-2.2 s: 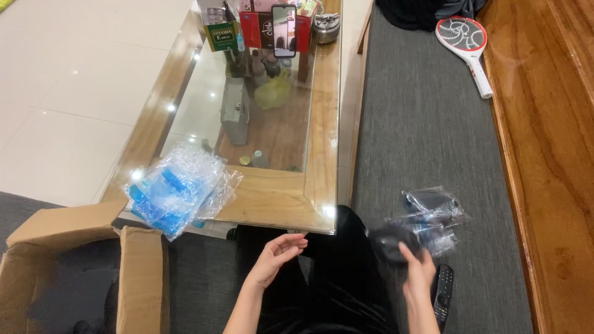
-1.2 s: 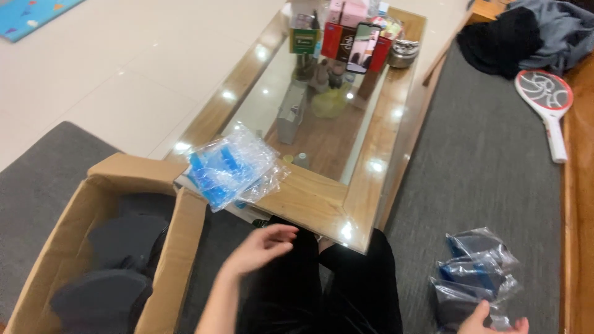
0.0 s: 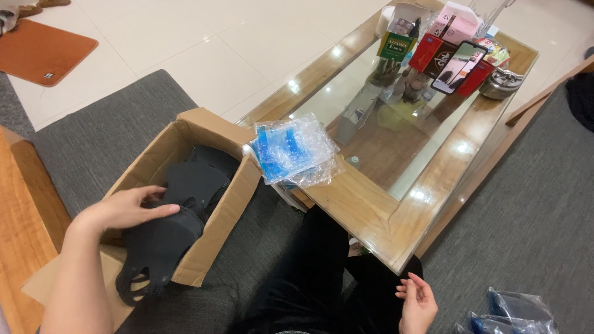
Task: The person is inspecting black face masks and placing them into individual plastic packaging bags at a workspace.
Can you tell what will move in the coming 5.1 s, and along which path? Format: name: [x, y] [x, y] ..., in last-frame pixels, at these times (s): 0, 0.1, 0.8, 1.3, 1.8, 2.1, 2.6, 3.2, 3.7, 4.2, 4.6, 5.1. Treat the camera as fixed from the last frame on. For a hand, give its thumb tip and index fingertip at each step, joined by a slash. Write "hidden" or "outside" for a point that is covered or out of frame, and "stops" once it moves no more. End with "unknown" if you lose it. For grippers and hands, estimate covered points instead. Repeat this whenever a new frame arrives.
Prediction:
stack of black face masks: [162, 241] [162, 241] [161, 246] [162, 240] [377, 237] [402, 231] [400, 240] [394, 247] [402, 237] [363, 230] [357, 228] [356, 228]
left hand: [176, 207]/[160, 190] [173, 212]/[157, 193] [164, 247]/[152, 209] [165, 242]/[141, 227] [363, 224]/[378, 215] [387, 254]/[410, 201] [386, 246]/[406, 220] [373, 248]/[406, 235] [374, 257]/[370, 240] [369, 238]/[347, 224] [368, 234]/[347, 223] [365, 234]/[349, 221]
right hand: [410, 282]/[410, 276] [410, 283]/[410, 277] [408, 284]/[408, 277] [413, 286]/[414, 279] [365, 244]/[395, 214] [384, 243]/[402, 231] [384, 254]/[406, 231] [383, 259]/[396, 237] [399, 250]/[407, 236] [377, 245]/[399, 231] [376, 247]/[380, 242] [374, 245]/[383, 237]

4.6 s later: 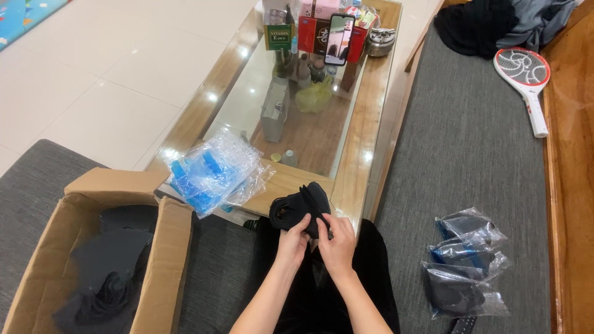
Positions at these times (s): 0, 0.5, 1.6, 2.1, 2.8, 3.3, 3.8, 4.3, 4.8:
stack of black face masks: [297, 212] [297, 211] [284, 204] [284, 204] [295, 207] [295, 207] [294, 206] [287, 209] [281, 208]
black face mask: [314, 199] [316, 199] [337, 199] [341, 193] stops
left hand: [311, 212]/[293, 210] [309, 213]/[295, 208] [293, 210]/[283, 203] [293, 210]/[284, 202] [305, 213]/[289, 203] [307, 214]/[290, 205] [304, 218]/[298, 208] [302, 220]/[300, 209] [295, 216]/[284, 204]
right hand: [319, 221]/[322, 214] [318, 220]/[322, 209] [344, 212]/[357, 204] [327, 215]/[332, 197] [326, 216]/[331, 198] [325, 213]/[324, 195] [312, 221]/[316, 204] [313, 221]/[316, 215] [333, 210]/[336, 207]

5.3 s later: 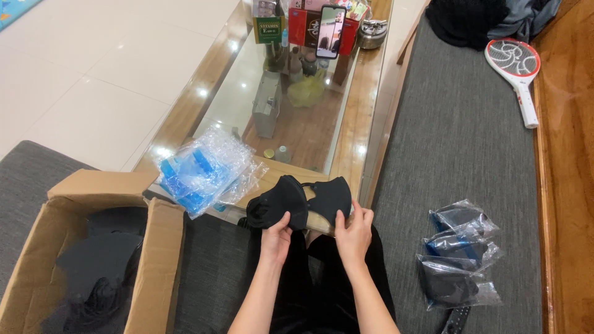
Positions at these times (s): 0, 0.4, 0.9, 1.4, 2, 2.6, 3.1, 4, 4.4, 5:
black face mask: hidden hidden hidden hidden hidden [291, 196] [328, 191] [332, 195] stops
right hand: [340, 212]/[351, 203] [328, 216]/[329, 205] [329, 217]/[330, 207] [321, 217]/[322, 203] [299, 221]/[302, 208] [300, 214]/[301, 209] [336, 208]/[338, 205] [320, 215]/[319, 200] [318, 216]/[318, 199] [301, 206]/[297, 191]

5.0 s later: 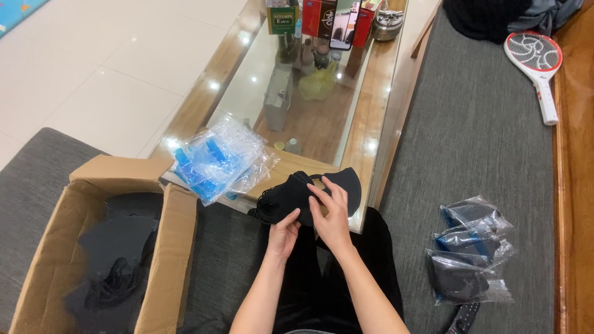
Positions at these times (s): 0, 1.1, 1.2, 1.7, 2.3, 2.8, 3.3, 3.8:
black face mask: hidden [303, 190] [303, 191] [340, 189] stops
right hand: [312, 197]/[308, 183] [313, 208]/[313, 204] [313, 209]/[314, 204] [349, 202]/[351, 198] [342, 204]/[352, 189] [337, 206]/[342, 194] stops

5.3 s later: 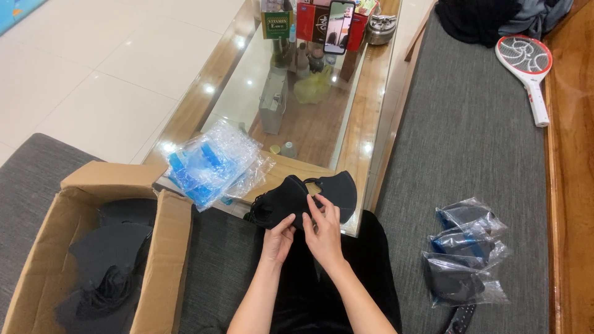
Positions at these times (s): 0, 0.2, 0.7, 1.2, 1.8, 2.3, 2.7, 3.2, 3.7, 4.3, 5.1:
black face mask: hidden hidden [296, 195] [300, 199] [335, 193] [336, 192] [336, 192] [336, 192] [336, 192] [336, 192] hidden
black face mask: hidden hidden hidden hidden hidden hidden hidden hidden hidden [295, 196] [336, 191]
right hand: [304, 214]/[307, 194] [302, 216]/[303, 197] [301, 217]/[303, 211] [317, 210]/[318, 205] [346, 204]/[357, 198] [335, 209]/[339, 198] [336, 210]/[340, 198] [336, 209]/[339, 198] [306, 212]/[305, 194] [301, 220]/[300, 215] [346, 205]/[349, 202]

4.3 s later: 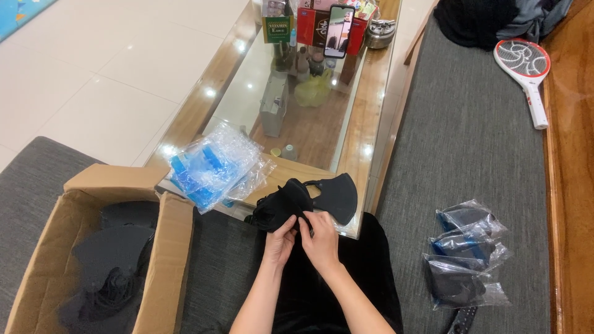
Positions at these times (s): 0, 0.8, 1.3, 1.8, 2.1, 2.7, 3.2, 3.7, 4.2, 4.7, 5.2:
black face mask: [296, 198] [337, 192] [341, 194] [341, 194] [341, 194] [341, 194] [341, 194] [341, 194] hidden hidden hidden
black face mask: hidden hidden hidden hidden hidden hidden hidden [300, 199] [331, 191] [337, 194] [337, 194]
left hand: [297, 217]/[285, 204] [291, 221]/[283, 209] [290, 221]/[285, 210] [292, 220]/[286, 208] [291, 220]/[294, 213] [296, 222]/[292, 211] [298, 220]/[291, 210] [300, 222]/[291, 212] [291, 219]/[286, 208] [294, 220]/[291, 207] [299, 222]/[292, 207]
right hand: [302, 221]/[301, 217] [347, 207]/[350, 204] [337, 210]/[348, 191] [329, 213]/[332, 196] [330, 214]/[333, 199] [318, 213]/[315, 198] [309, 219]/[311, 197] [307, 219]/[308, 217] [341, 207]/[345, 205] [341, 210]/[351, 196] [336, 210]/[341, 199]

